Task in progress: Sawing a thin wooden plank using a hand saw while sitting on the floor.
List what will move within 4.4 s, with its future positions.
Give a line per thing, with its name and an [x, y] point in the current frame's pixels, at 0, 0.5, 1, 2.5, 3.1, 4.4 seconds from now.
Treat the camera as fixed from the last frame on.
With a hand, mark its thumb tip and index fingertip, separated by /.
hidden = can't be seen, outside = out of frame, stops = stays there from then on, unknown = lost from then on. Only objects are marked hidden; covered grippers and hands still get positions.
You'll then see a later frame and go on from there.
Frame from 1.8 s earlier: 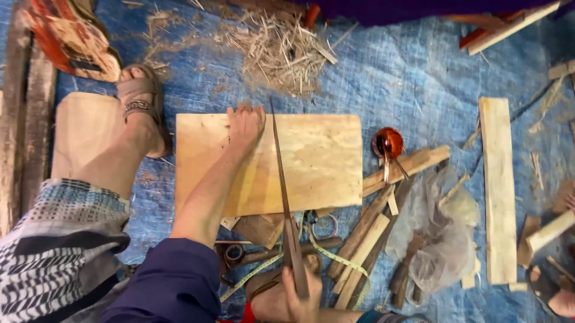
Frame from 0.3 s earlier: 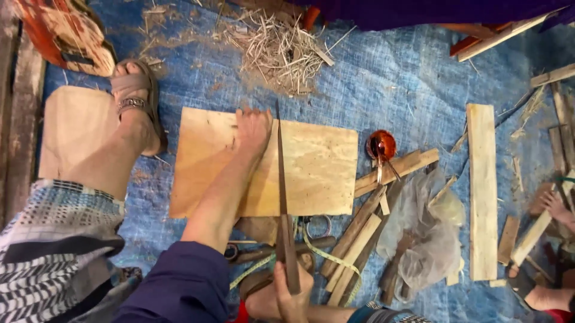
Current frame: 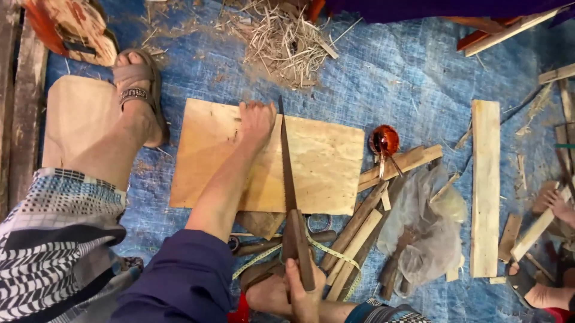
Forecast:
hand saw with wooden handle: [291, 202] [287, 185] [284, 144] [283, 147] [279, 191] [283, 181]
right hand: [290, 263]/[291, 268] [284, 241]/[283, 248] [278, 198]/[278, 205] [283, 202]/[276, 196] [265, 259]/[267, 255] [273, 235]/[271, 240]

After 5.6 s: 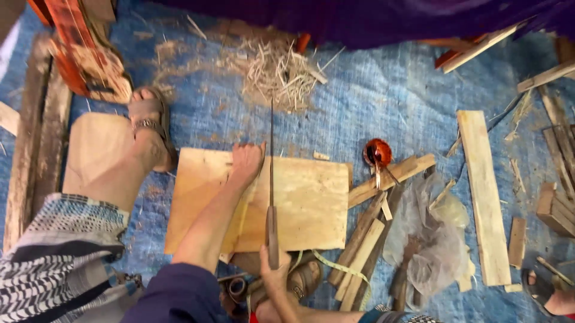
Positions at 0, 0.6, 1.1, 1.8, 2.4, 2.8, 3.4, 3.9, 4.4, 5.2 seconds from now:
hand saw with wooden handle: [271, 193] [266, 207] [263, 210] [267, 206] [267, 204] [269, 223] [269, 195] [268, 224] [270, 197] [265, 182]
thin rectangular plywood plank: [260, 202] [256, 217] [252, 205] [255, 208] [256, 212] [256, 207] [255, 211] [256, 204] [255, 206] [254, 198]
left hand: [264, 144]/[255, 157] [210, 235]/[201, 242] [231, 244]/[229, 257] [245, 249]/[238, 256] [254, 158]/[247, 171] [254, 153]/[246, 166] [260, 152]/[251, 162] [261, 151]/[258, 161] [261, 151]/[258, 163] [257, 141]/[252, 155]
right hand: [262, 248]/[263, 258] [260, 259]/[259, 257] [255, 258]/[255, 253] [261, 256]/[261, 255] [264, 261]/[264, 266] [269, 282]/[268, 286] [256, 244]/[258, 255] [261, 288]/[259, 288] [268, 245]/[266, 247] [265, 232]/[263, 247]

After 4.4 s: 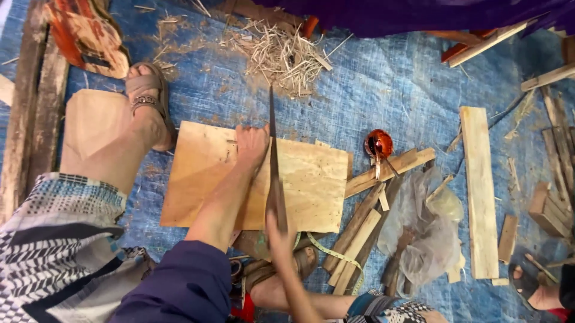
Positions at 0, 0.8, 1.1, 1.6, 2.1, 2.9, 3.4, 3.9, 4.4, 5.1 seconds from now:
hand saw with wooden handle: [274, 170] [270, 155] [274, 181] [271, 155] [272, 180] [272, 190] [274, 179] [272, 176] [273, 177] [275, 180]
thin rectangular plywood plank: [257, 182] [257, 174] [257, 172] [259, 175] [260, 176] [258, 177] [264, 170] [262, 171] [263, 168] [266, 168]
left hand: [266, 127]/[262, 140] [262, 118]/[257, 132] [262, 121]/[259, 130] [265, 120]/[259, 136] [264, 120]/[259, 135] [264, 135]/[258, 114] [224, 146]/[213, 124] [175, 164]/[157, 157] [188, 190]/[189, 201] [215, 197]/[210, 202]
right hand: [270, 215]/[268, 218] [268, 204]/[265, 217] [273, 239]/[276, 242] [266, 204]/[267, 215] [265, 236]/[263, 235] [266, 244]/[268, 251] [266, 227]/[266, 220] stops

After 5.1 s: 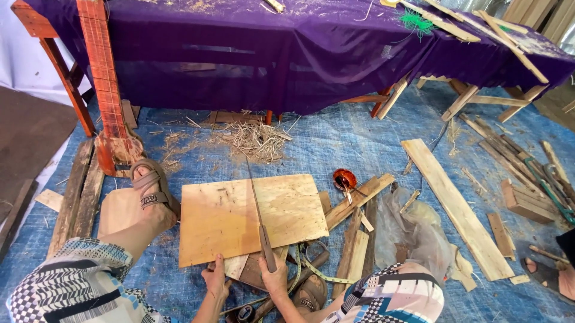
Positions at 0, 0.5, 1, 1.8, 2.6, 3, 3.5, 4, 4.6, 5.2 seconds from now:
hand saw with wooden handle: [260, 220] [258, 220] [259, 219] [263, 228] [264, 218] [266, 221] [259, 192] [259, 194] [260, 193] [268, 234]
left hand: [217, 254]/[214, 265] [218, 256]/[211, 269] [221, 254]/[220, 258] [242, 184]/[236, 176] [247, 180]/[245, 193] [247, 180]/[246, 188] [248, 177]/[246, 186] [251, 180]/[253, 189] stops
right hand: [260, 259]/[263, 255] [258, 262]/[260, 265] [257, 261]/[259, 261] [263, 272]/[268, 274] [266, 253]/[267, 260] [270, 260]/[269, 264] [258, 224]/[273, 226] [259, 226]/[259, 235] [262, 224]/[261, 234] [269, 287]/[265, 276]

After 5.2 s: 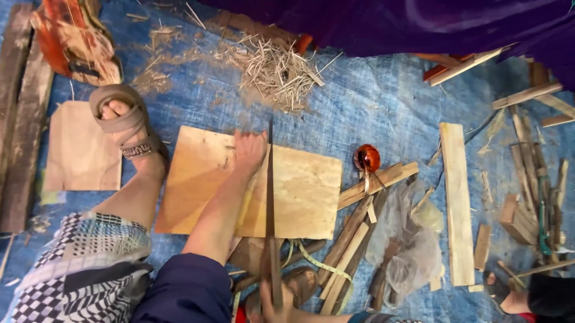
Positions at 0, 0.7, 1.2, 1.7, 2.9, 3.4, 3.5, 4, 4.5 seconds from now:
hand saw with wooden handle: [270, 224] [270, 195] [272, 227] [272, 195] [276, 211] [271, 177] [270, 200] [278, 234] [277, 195]
right hand: [261, 295]/[259, 281] [262, 251]/[262, 257] [268, 292]/[268, 303] [267, 253]/[265, 261] [276, 272]/[277, 280] [272, 227]/[273, 236] [266, 263]/[267, 263] [274, 296]/[277, 287] [279, 255]/[275, 262]

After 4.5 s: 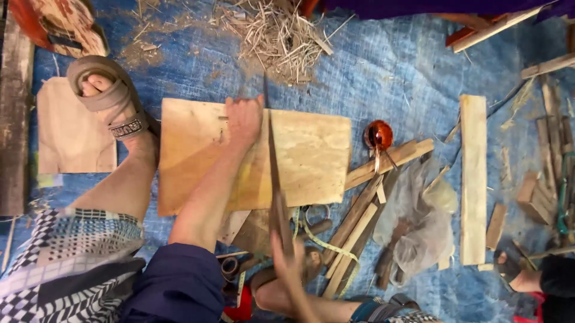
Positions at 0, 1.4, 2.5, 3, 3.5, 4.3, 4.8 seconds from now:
hand saw with wooden handle: [275, 177] [274, 207] [272, 172] [270, 213] [267, 198] [271, 189] [270, 194]
left hand: [262, 98]/[256, 114] [254, 82]/[247, 101] [262, 96]/[253, 114] [259, 95]/[251, 109] [256, 96]/[249, 113] [258, 91]/[250, 105] [238, 139]/[230, 118]
right hand: [276, 239]/[272, 246] [275, 271]/[276, 266] [265, 233]/[265, 232] [263, 279]/[264, 270] [268, 230]/[265, 227] [266, 254]/[265, 257] [265, 252]/[264, 258]

